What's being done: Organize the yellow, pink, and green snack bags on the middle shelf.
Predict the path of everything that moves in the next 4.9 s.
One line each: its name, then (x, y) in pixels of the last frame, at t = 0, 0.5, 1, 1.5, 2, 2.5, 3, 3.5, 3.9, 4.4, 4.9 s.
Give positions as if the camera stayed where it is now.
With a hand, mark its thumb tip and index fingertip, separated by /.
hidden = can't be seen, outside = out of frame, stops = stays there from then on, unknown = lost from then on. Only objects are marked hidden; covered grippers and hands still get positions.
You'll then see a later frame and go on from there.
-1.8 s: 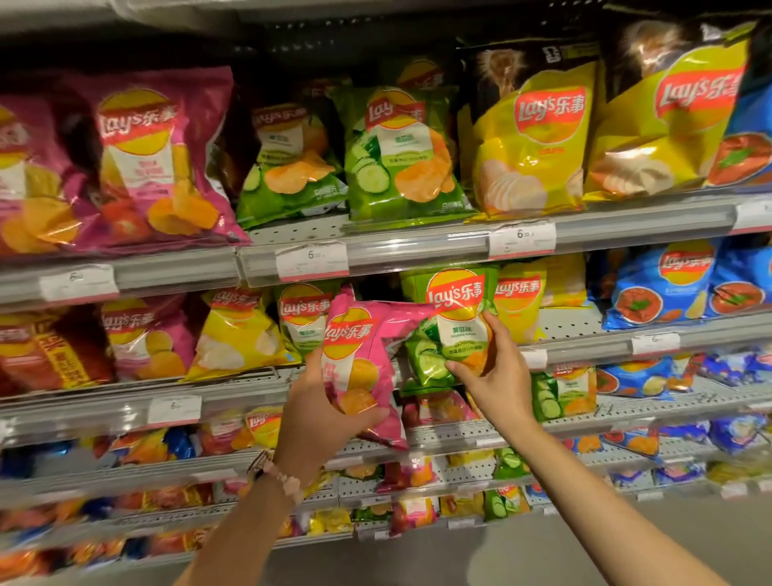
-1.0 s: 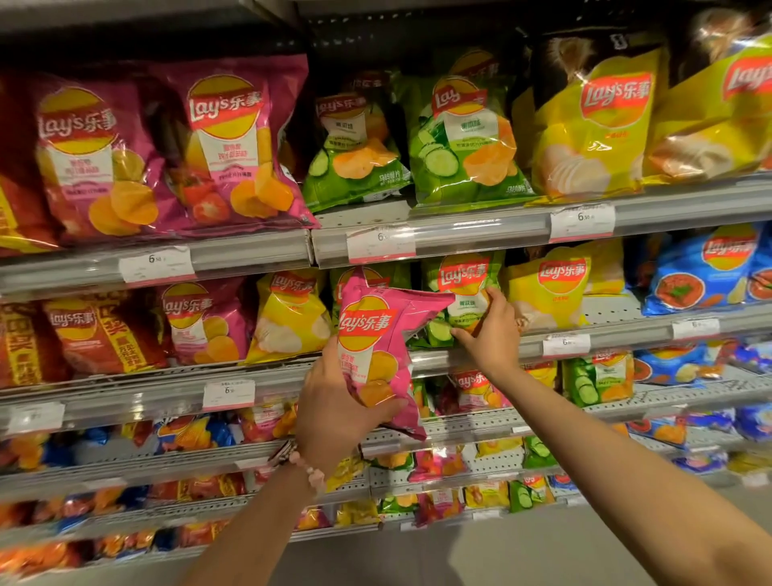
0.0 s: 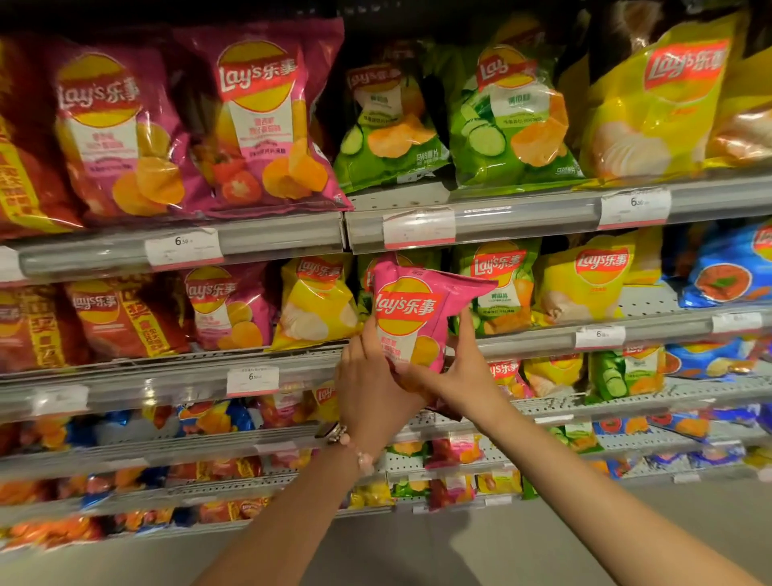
pink tomato Lay's bag: (416, 324) (423, 332) (431, 327) (427, 331) (362, 336) (309, 295) (303, 298) (313, 294) stops
yellow Lay's bag with black top: (316, 302) (316, 302) (321, 296) (291, 310) (246, 351) (176, 377) (201, 376) (301, 350) (423, 323) (566, 317) (692, 291)
left hand: (429, 375)/(374, 313) (333, 333)/(291, 280) (330, 327)/(287, 270) (302, 353)/(251, 283) (273, 400)/(225, 330) (211, 436)/(136, 375) (232, 432)/(157, 370) (326, 420)/(263, 352) (433, 413)/(395, 329) (579, 400)/(533, 316) (579, 355)/(565, 268)
right hand: (400, 370)/(445, 301) (420, 364)/(457, 302) (422, 358)/(462, 299) (422, 361)/(470, 298) (362, 370)/(403, 295) (313, 309)/(331, 287) (310, 320)/(327, 289) (296, 385)/(337, 305) (398, 366)/(474, 292) (563, 337)/(629, 286) (701, 300)/(753, 257)

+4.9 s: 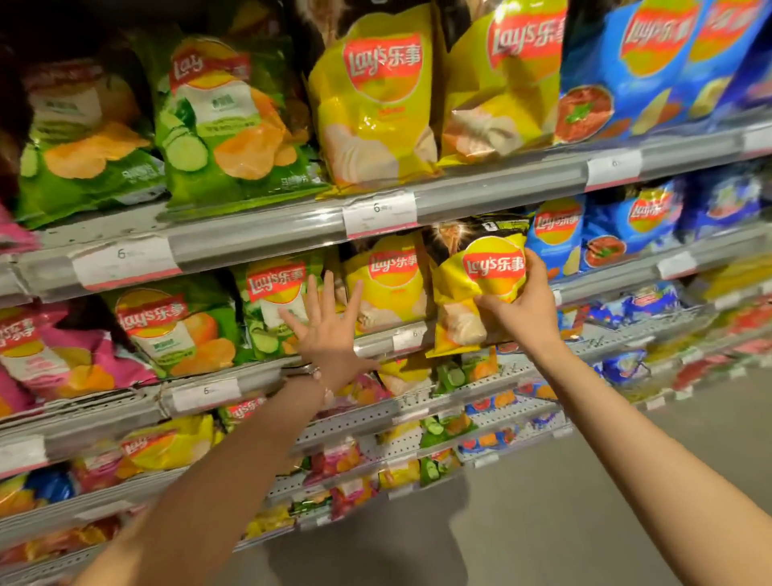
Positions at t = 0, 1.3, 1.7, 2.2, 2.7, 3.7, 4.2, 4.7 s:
yellow Lay's bag with black top: (480, 284) (463, 263) (467, 258) stops
green cucumber Lay's bag: (464, 369) (464, 369) (464, 369) (464, 369) (464, 369) (456, 376) (416, 396) (376, 391)
pink tomato Lay's bag: (358, 391) (358, 391) (358, 391) (358, 391) (358, 391) (344, 386) (340, 408) (300, 435)
left hand: (384, 363)/(358, 276) (339, 314)/(356, 277) (354, 338)/(360, 273) (388, 431)/(396, 383) (368, 408)/(378, 376) (358, 383)/(320, 378) (356, 412)/(314, 399) (316, 455)/(273, 436)
right hand: (477, 296)/(518, 247) (461, 269)/(495, 235) (470, 268)/(503, 245) (466, 360)/(483, 336) (441, 380)/(467, 338) (435, 419)/(469, 377) (400, 442)/(439, 387) (352, 424)/(392, 378)

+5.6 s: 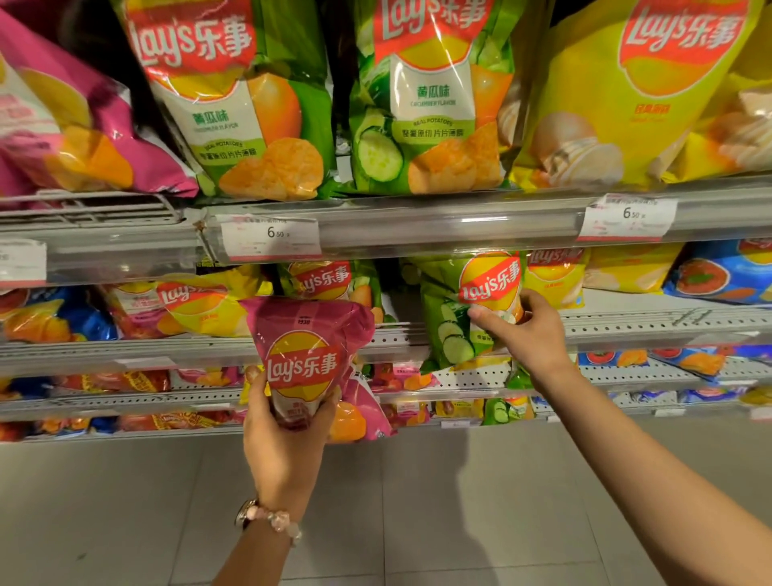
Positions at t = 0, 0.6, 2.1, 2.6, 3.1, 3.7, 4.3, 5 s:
green cucumber Lay's bag: (468, 308) (440, 289) (433, 284) stops
pink tomato Lay's bag: (314, 365) (289, 363) (247, 354) (292, 341) (308, 338) (333, 339) (291, 334) (254, 286)
yellow Lay's bag with black top: (199, 304) (199, 304) (199, 304) (209, 304) (234, 308) (218, 313) (121, 383) (59, 450)
left hand: (338, 396)/(286, 365) (319, 392)/(264, 366) (269, 391)/(218, 351) (217, 320)/(160, 282) (237, 303)/(178, 285) (208, 306)/(170, 288) (108, 417)/(62, 399) (38, 485)/outside
right hand: (470, 311)/(497, 296) (438, 280)/(462, 276) (253, 424)/(275, 354) (291, 400)/(304, 344) (309, 393)/(320, 336) (327, 395)/(344, 335) (275, 389)/(299, 329) (218, 320)/(250, 286)

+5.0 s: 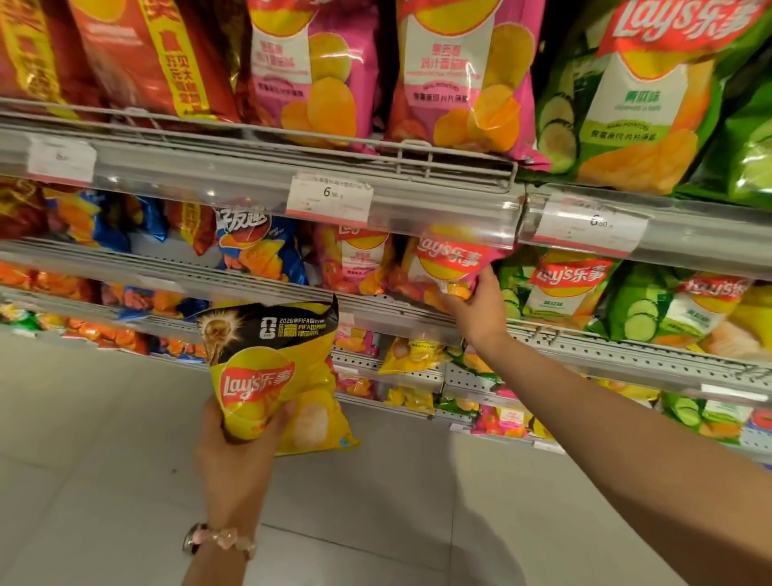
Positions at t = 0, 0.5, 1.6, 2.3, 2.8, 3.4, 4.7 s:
pink tomato Lay's bag: (446, 266) (438, 270) (466, 289) stops
yellow Lay's bag with black top: (275, 377) (303, 358) (684, 378) outside outside outside outside
left hand: (292, 406)/(249, 383) (320, 389)/(280, 363) (731, 452)/(666, 374) outside outside outside (700, 401)/(763, 346)
right hand: (435, 292)/(463, 266) (429, 300)/(459, 268) (672, 412)/(717, 377) outside outside outside outside

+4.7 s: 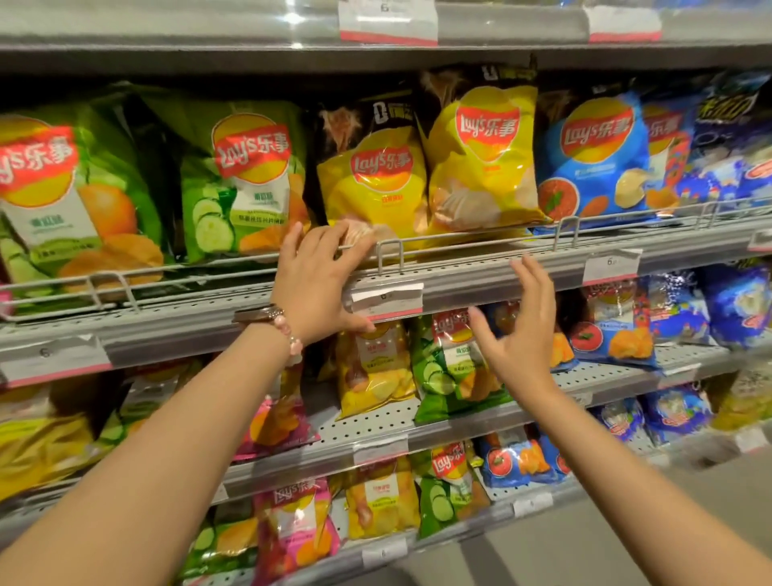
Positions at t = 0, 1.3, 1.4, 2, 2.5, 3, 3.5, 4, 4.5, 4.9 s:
green cucumber Lay's bag: (452, 362) (414, 364) (406, 365) (372, 384) (360, 381) (278, 391) (265, 394) stops
pink tomato Lay's bag: (275, 417) (275, 417) (275, 417) (269, 395) (253, 394) (144, 438) (150, 461) (162, 433) (167, 439) (146, 428)
yellow classic Lay's bag: (42, 441) (42, 441) (42, 441) (42, 441) (42, 441) (42, 441) (42, 441) (42, 441) (42, 441) (44, 421)
left hand: (379, 327)/(375, 227) (379, 324)/(365, 230) (376, 325)/(367, 227) (289, 424)/(228, 367) (274, 428)/(212, 363) (178, 499)/(92, 414) (183, 535)/(97, 455) (187, 510)/(97, 433) (24, 469)/outside (50, 449)/outside
right hand: (475, 303)/(508, 263) (407, 366)/(440, 328) (397, 366)/(431, 328) (362, 400)/(404, 352) (348, 393)/(391, 350) (263, 394)/(314, 358) (248, 409)/(302, 376) (140, 483)/(199, 401) (151, 462)/(193, 400) (125, 453)/(162, 397)

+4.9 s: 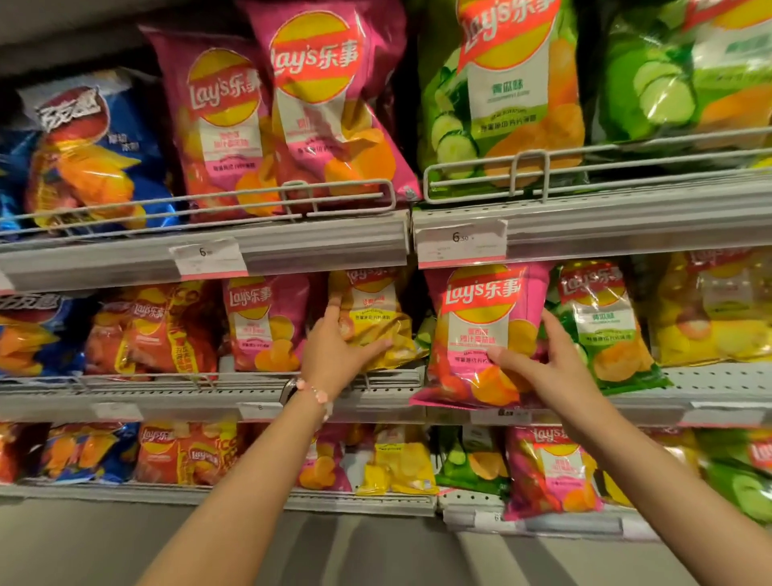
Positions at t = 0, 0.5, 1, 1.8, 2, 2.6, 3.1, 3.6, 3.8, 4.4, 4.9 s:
pink tomato Lay's bag: (485, 335) (472, 324) (465, 321) (426, 312) (385, 316) (386, 314) (340, 318) stops
yellow classic Lay's bag: (374, 317) (340, 343) (333, 333) (280, 369) (266, 366) (298, 356) (430, 350) (588, 358) (714, 363) outside outside
left hand: (393, 340)/(337, 293) (345, 379)/(306, 315) (324, 363)/(303, 306) (259, 417)/(235, 342) (254, 416)/(224, 345) (298, 405)/(258, 341) (435, 420)/(391, 352) (633, 465)/(570, 343) (684, 492)/(643, 345) (631, 416)/(630, 321) (630, 415)/(629, 324)
right hand: (489, 353)/(509, 306) (470, 335)/(499, 301) (461, 324)/(491, 289) (417, 303)/(428, 299) (381, 321)/(393, 306) (358, 334)/(378, 319) (400, 379)/(468, 305) (592, 361)/(648, 311) (728, 355)/(764, 311) outside outside

